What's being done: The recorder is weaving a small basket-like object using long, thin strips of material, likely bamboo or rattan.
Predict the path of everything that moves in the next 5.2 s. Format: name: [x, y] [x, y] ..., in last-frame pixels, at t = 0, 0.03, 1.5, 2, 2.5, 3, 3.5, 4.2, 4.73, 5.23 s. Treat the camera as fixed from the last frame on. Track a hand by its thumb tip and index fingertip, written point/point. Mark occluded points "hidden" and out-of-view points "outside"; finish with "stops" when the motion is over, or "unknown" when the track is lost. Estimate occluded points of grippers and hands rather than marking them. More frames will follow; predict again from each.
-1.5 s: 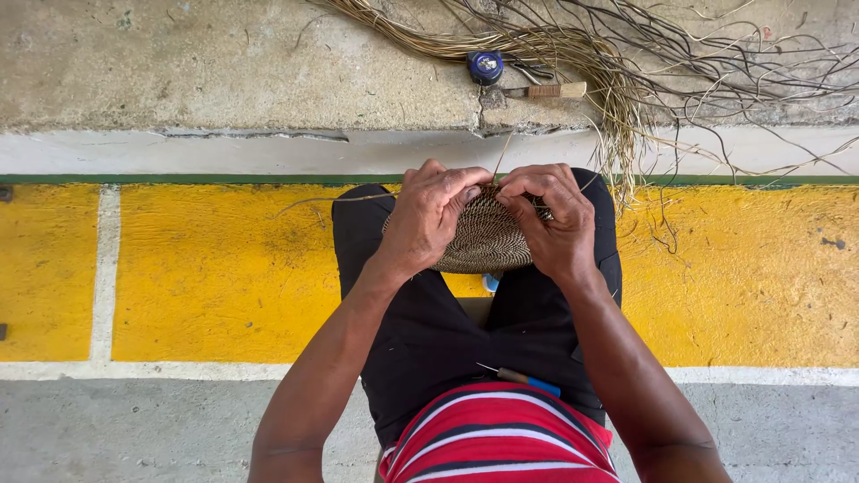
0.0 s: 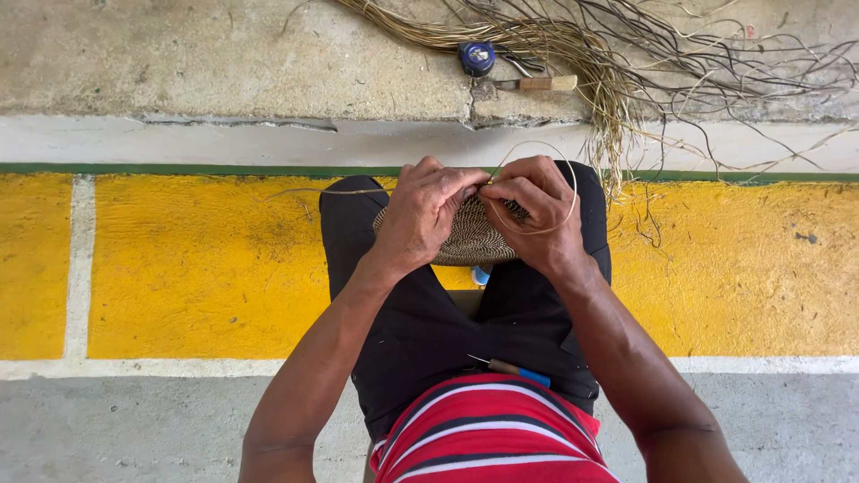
round woven basket base: [459, 225] [460, 225] [452, 250] [463, 247] [453, 248] [463, 243] [464, 246] [472, 235] [477, 240] [483, 232]
thin pale weaving strip: [553, 148] [555, 146] [549, 354] [561, 330] [542, 354] [560, 292] [522, 273] [557, 214] [553, 286] [499, 210]
left hand: [457, 197]/[483, 173] [457, 197]/[483, 173] [482, 266]/[481, 248] [483, 253]/[481, 241] [483, 258]/[480, 245] [481, 239]/[476, 229] [478, 245]/[479, 238] [481, 226]/[492, 211] [486, 236]/[508, 214] [489, 232]/[512, 216]
right hand: [482, 199]/[489, 191] [483, 200]/[489, 190] [493, 254]/[495, 247] [500, 225]/[493, 221] [493, 250]/[491, 243] [500, 215]/[487, 214] [485, 172]/[479, 175] [516, 175]/[505, 172] [516, 194]/[500, 186] unknown

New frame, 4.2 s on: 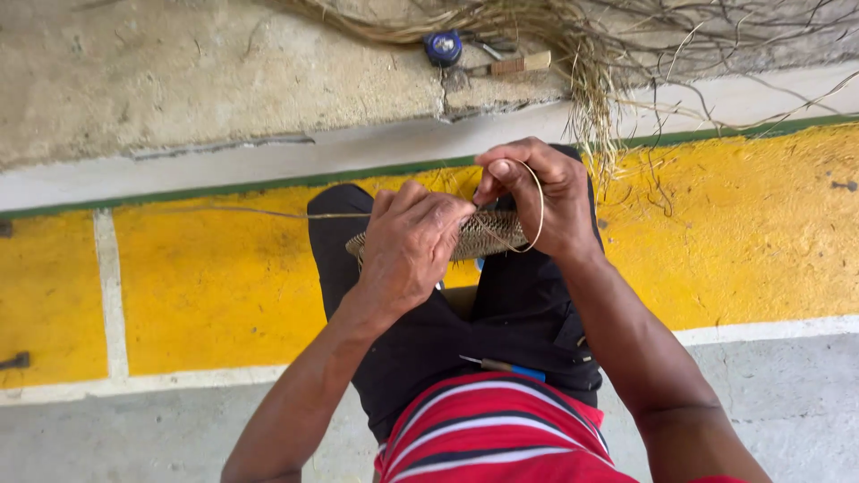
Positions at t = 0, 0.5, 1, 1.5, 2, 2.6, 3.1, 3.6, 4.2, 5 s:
round woven basket base: [454, 236] [458, 241] [465, 231] [456, 234] [452, 262] [446, 262] [445, 260] [452, 256] [457, 241] [456, 229]
thin pale weaving strip: [541, 204] [544, 279] [484, 204] [438, 145] [414, 197] [399, 215] [414, 194] [394, 172] [438, 192] [555, 170]
left hand: [463, 225]/[470, 210] [469, 235]/[487, 211] [472, 230]/[493, 211] [464, 230]/[468, 195] [437, 293]/[430, 278] [450, 280]/[427, 266] [469, 293]/[437, 288] [463, 272]/[466, 256] [463, 222]/[467, 218] [458, 198]/[488, 178]
right hand: [494, 169]/[482, 167] [496, 187]/[479, 181] unknown

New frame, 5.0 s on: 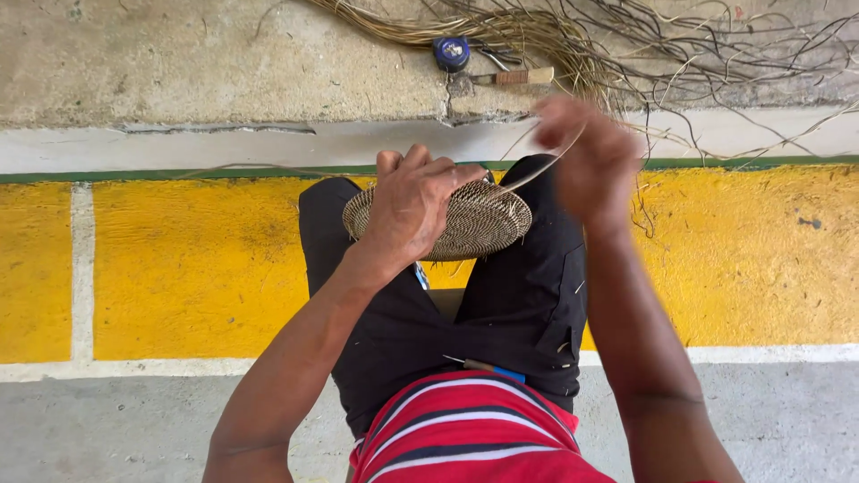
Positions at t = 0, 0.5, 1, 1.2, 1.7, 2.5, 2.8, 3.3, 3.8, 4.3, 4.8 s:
round woven basket base: [448, 221] [441, 222] [443, 222] [441, 223] [439, 223] [437, 249] [443, 247] [444, 251] [442, 242] [456, 237] [462, 238]
thin pale weaving strip: [548, 164] [528, 176] [511, 130] [508, 133] [518, 130] [530, 313] [538, 313] [568, 258] [497, 206] [509, 211] [468, 167]
left hand: [452, 191]/[483, 174] [450, 190]/[475, 172] [454, 191]/[480, 174] [450, 192]/[476, 176] [449, 193]/[475, 174] [438, 273]/[443, 258] [446, 266]/[452, 251] [443, 251]/[455, 237] [451, 238]/[464, 217] [467, 223]/[471, 210] [462, 225]/[466, 213]
right hand: [600, 142]/[554, 131] [515, 192]/[546, 161] [562, 192]/[582, 166] [501, 211]/[510, 207] [481, 202]/[487, 198] [493, 278]/[494, 258] [500, 274]/[500, 262] [495, 225]/[484, 224] [485, 136]/[482, 124] [475, 186]/[470, 173] outside/[454, 22]

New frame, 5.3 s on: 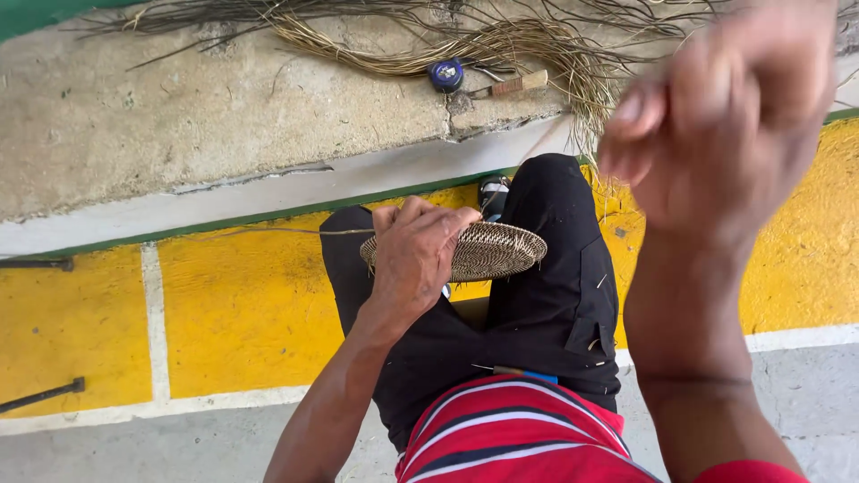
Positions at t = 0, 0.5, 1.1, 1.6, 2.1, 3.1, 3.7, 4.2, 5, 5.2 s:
thin pale weaving strip: [534, 150] [534, 188] [535, 195] [515, 291] [484, 257] [457, 189] [465, 158] [523, 177] [522, 182] [530, 208]
right hand: [681, 82]/[672, 78] [500, 248]/[503, 240] [496, 243]/[500, 233] [484, 225]/[476, 212] [486, 180]/[477, 166] [415, 20]/[406, 28] [499, 223]/[512, 203] [482, 238]/[487, 228] [484, 232]/[486, 228] [475, 235]/[477, 227]

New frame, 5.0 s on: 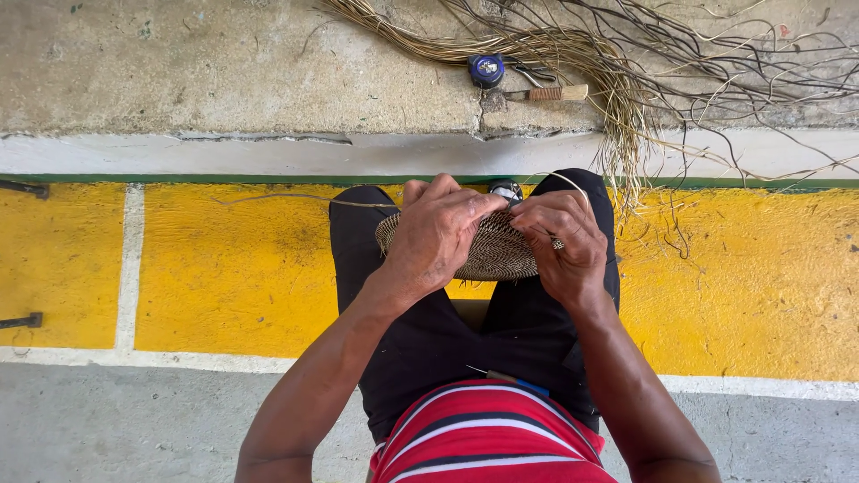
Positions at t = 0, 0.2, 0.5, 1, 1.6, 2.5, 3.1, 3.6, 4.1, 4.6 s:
round woven basket base: [478, 247] [478, 247] [478, 248] [490, 247] [494, 248] [496, 245] [485, 247] [482, 248] [481, 250] [484, 264]
thin pale weaving strip: [564, 178] [566, 207] [562, 218] [505, 307] [502, 291] [542, 219] [572, 166] [559, 161] [557, 181] [537, 250]
left hand: [485, 220]/[504, 198] [485, 221]/[507, 197] [483, 223]/[505, 198] [481, 244]/[510, 229] [490, 241]/[512, 224] [486, 218]/[493, 201] [481, 228]/[500, 206] [482, 229]/[501, 207] [481, 230]/[500, 205] [480, 261]/[480, 247]
right hand: [514, 223]/[519, 219] [503, 226]/[509, 217] [501, 227]/[509, 216] [507, 227]/[497, 214] [504, 204]/[508, 206] unknown

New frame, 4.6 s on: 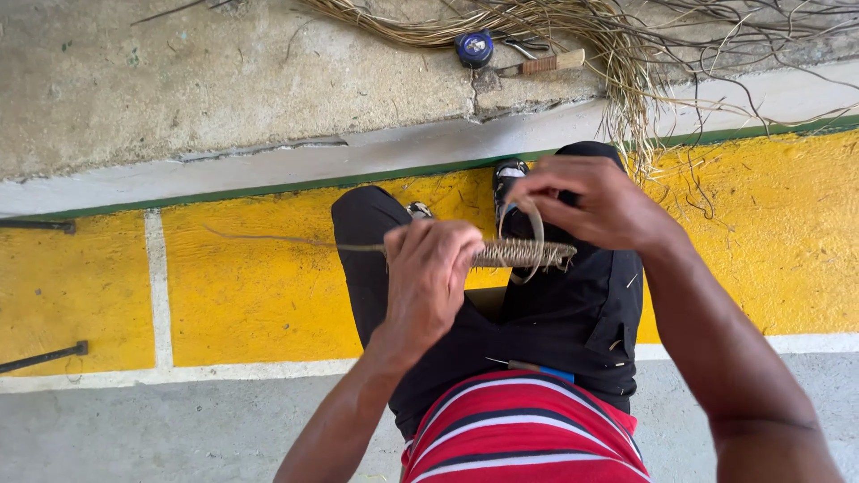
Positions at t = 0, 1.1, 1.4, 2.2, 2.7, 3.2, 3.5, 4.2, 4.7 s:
thin pale weaving strip: [538, 231] [530, 207] [524, 198] [537, 143] [572, 166] [569, 164] [572, 170] [560, 210] [527, 305]
left hand: [479, 249]/[477, 235] [500, 231]/[499, 222] [495, 224]/[498, 216] [499, 219]/[507, 203] [489, 216]/[510, 193] [487, 217]/[509, 194] [485, 216]/[508, 195] [488, 218]/[511, 195] [481, 250]/[513, 224]
right hand: [519, 219]/[506, 209] [516, 171]/[514, 176] [523, 154]/[507, 150] [597, 2]/[573, 16] [535, 230]/[539, 218] [524, 222]/[532, 216] [522, 226]/[534, 219] [507, 232]/[511, 218] [519, 244]/[501, 230]

